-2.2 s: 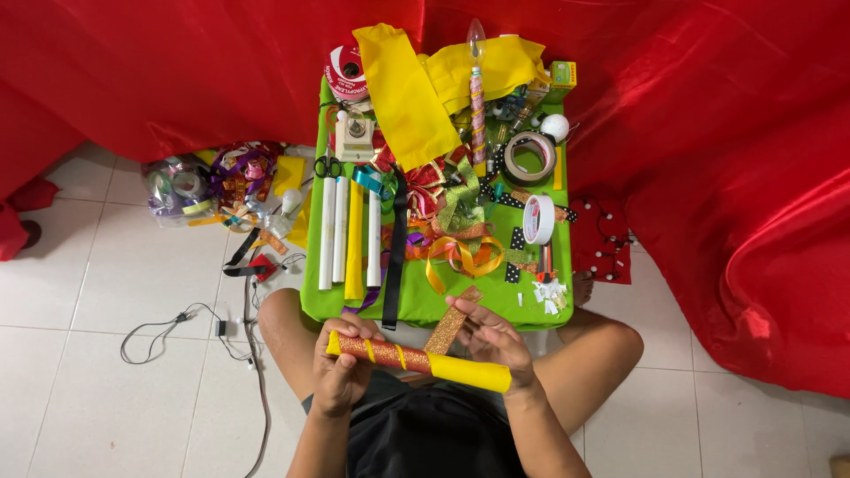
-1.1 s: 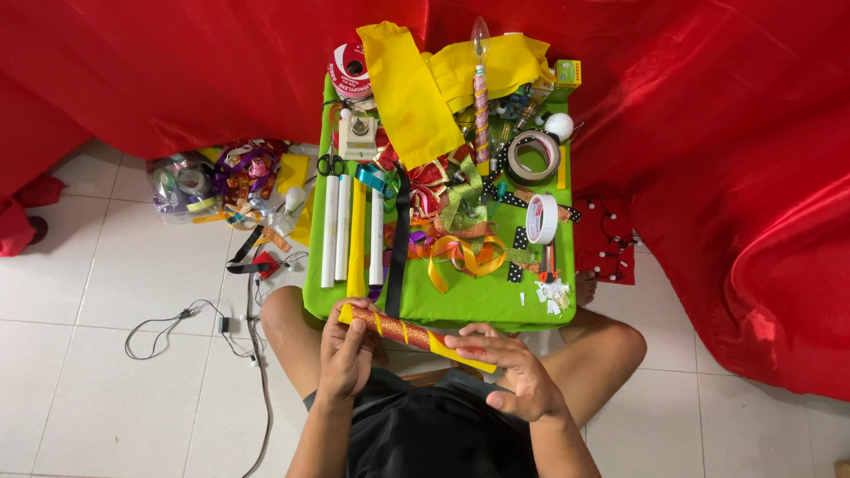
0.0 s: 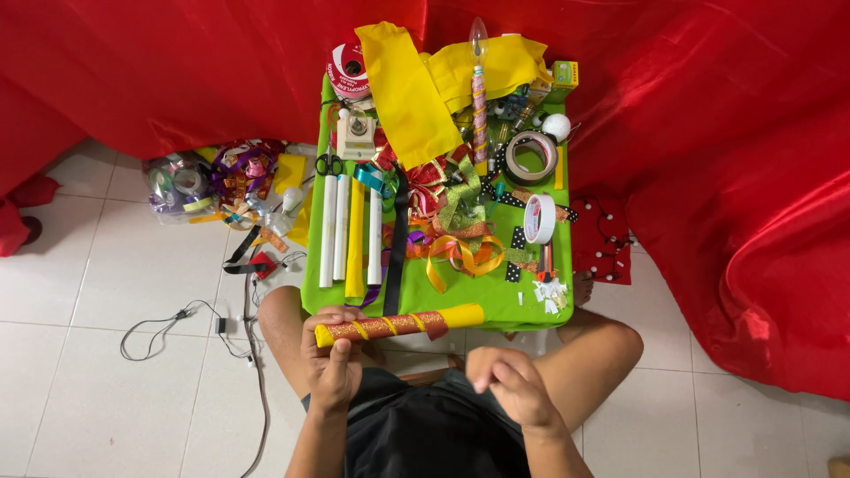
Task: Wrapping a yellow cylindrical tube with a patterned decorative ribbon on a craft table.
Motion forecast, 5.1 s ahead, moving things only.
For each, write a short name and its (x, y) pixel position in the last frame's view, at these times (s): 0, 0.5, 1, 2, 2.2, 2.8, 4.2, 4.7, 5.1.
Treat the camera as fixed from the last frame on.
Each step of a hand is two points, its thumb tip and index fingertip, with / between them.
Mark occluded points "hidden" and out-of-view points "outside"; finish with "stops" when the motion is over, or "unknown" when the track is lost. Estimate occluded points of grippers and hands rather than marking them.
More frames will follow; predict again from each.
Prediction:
yellow cylindrical tube: (400, 325) (410, 339) (415, 349) (415, 357) (410, 361) (412, 369) (413, 344) (423, 342) (439, 319)
red-gold patterned ribbon: (388, 327) (399, 342) (402, 350) (402, 357) (397, 361) (398, 367) (399, 344) (407, 340) (427, 315)
left hand: (347, 340)/(340, 321) (364, 358)/(355, 340) (363, 367)/(358, 347) (357, 373)/(354, 355) (348, 372)/(347, 354) (350, 374)/(351, 355) (349, 351)/(347, 330) (358, 342)/(357, 324) (385, 311)/(385, 293)
right hand: (496, 369)/(485, 389) (465, 335)/(445, 357) (471, 341)/(452, 340) (458, 328)/(453, 341) (460, 336)/(459, 342) (472, 357)/(461, 351) (469, 370)/(461, 335) (473, 365)/(468, 342) (485, 342)/(480, 319)

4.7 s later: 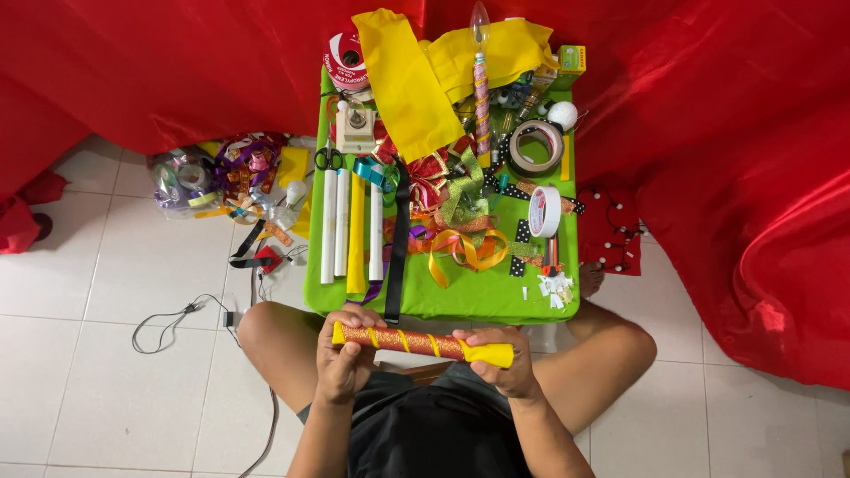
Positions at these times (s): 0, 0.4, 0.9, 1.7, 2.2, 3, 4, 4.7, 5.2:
yellow cylindrical tube: (422, 344) (440, 319) (472, 306) (519, 331) (476, 297) (448, 266) (446, 284) stops
red-gold patterned ribbon: (406, 341) (428, 315) (472, 306) (514, 325) (476, 297) (445, 256) (448, 276) stops
small teal bulb socket with wires: (515, 193) (515, 193) (515, 193) (515, 193) (515, 193) (515, 193) (497, 181) (479, 202) (457, 224)
left hand: (357, 345)/(355, 326) (384, 312)/(384, 293) (462, 306)/(459, 280) (538, 350)/(549, 332) (473, 296)/(463, 256) (446, 278)/(443, 252) (440, 297)/(448, 271) stops
right hand: (474, 366)/(469, 343) (486, 343)/(482, 319) (473, 326)/(473, 299) (486, 340)/(487, 310) (481, 322)/(484, 301) (512, 210)/(511, 201) (500, 190)/(506, 184) (484, 209)/(484, 200) (462, 232)/(455, 213)

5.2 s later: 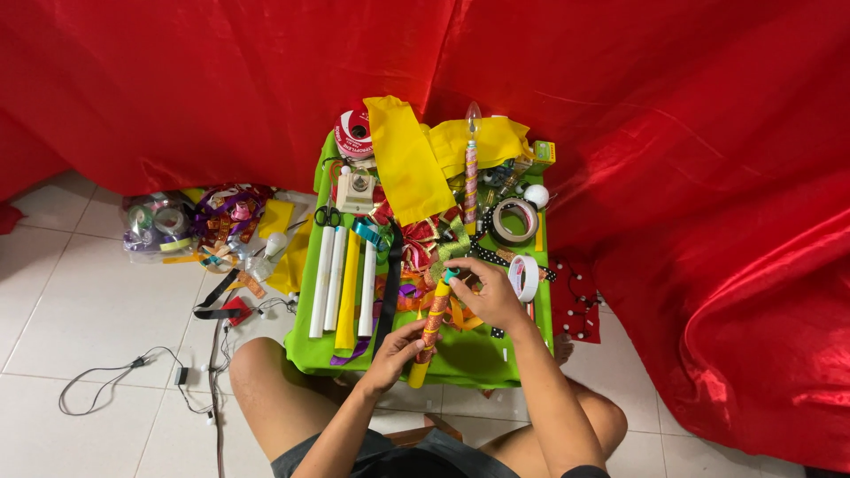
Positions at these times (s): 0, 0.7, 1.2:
right hand: (454, 283)/(449, 266) (439, 301)/(442, 258) (439, 304)/(439, 258)

